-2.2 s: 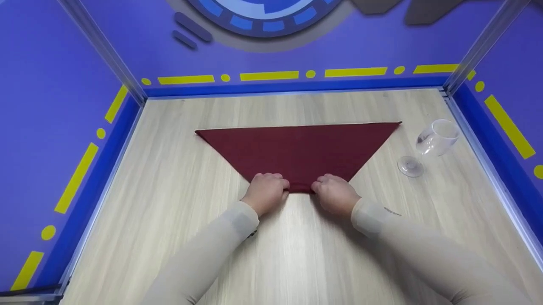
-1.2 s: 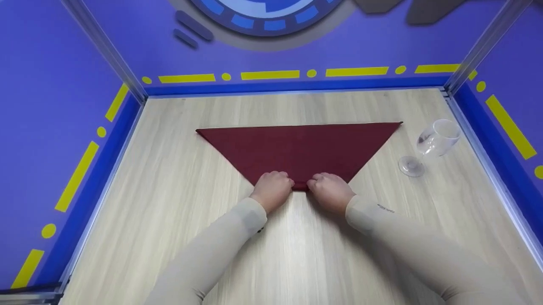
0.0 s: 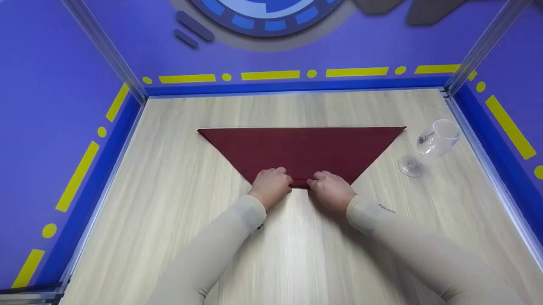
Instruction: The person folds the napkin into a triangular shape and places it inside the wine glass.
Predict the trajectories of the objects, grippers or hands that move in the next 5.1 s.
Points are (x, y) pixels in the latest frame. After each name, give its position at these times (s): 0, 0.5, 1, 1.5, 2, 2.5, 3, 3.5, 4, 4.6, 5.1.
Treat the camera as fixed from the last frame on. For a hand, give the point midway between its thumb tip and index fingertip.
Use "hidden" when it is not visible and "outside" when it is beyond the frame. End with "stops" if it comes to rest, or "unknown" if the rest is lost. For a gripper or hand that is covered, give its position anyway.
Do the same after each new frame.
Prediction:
left hand: (291, 191) (290, 186) (291, 181) (296, 184) (295, 182) (293, 180) (291, 184) (292, 184) (293, 185) (294, 181) (295, 178)
right hand: (314, 189) (317, 187) (316, 184) (312, 185) (314, 184) (312, 183) (312, 184) (312, 185) (311, 185) (312, 183) (312, 178)

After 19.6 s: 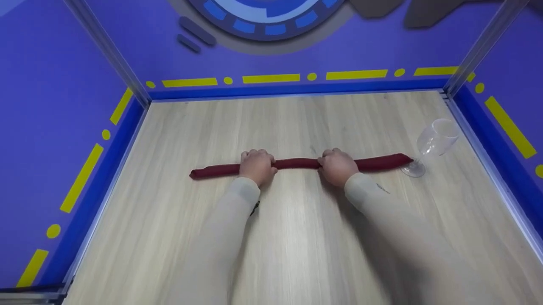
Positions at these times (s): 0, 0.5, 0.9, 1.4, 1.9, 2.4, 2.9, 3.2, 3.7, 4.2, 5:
left hand: (279, 168) (277, 163) (271, 164) (268, 167) (271, 166) (271, 167) (271, 164) (268, 167) (275, 164) stops

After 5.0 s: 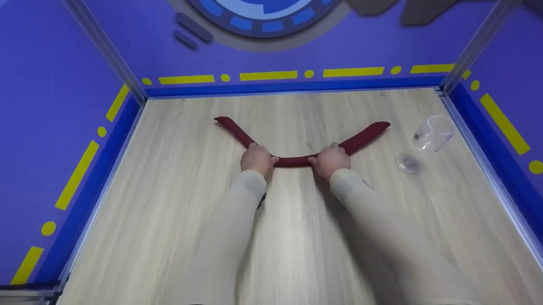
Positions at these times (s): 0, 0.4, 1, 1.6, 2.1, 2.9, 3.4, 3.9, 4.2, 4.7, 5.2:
dark red cloth napkin: (294, 162) (293, 165) (291, 170) (290, 173) (290, 174) (290, 174) (290, 175) stops
left hand: (274, 161) (275, 163) (277, 164) (281, 160) (280, 162) (282, 162) (282, 162) (285, 159) (282, 169) (286, 175) (289, 176)
right hand: (321, 163) (319, 163) (313, 164) (308, 158) (306, 160) stops

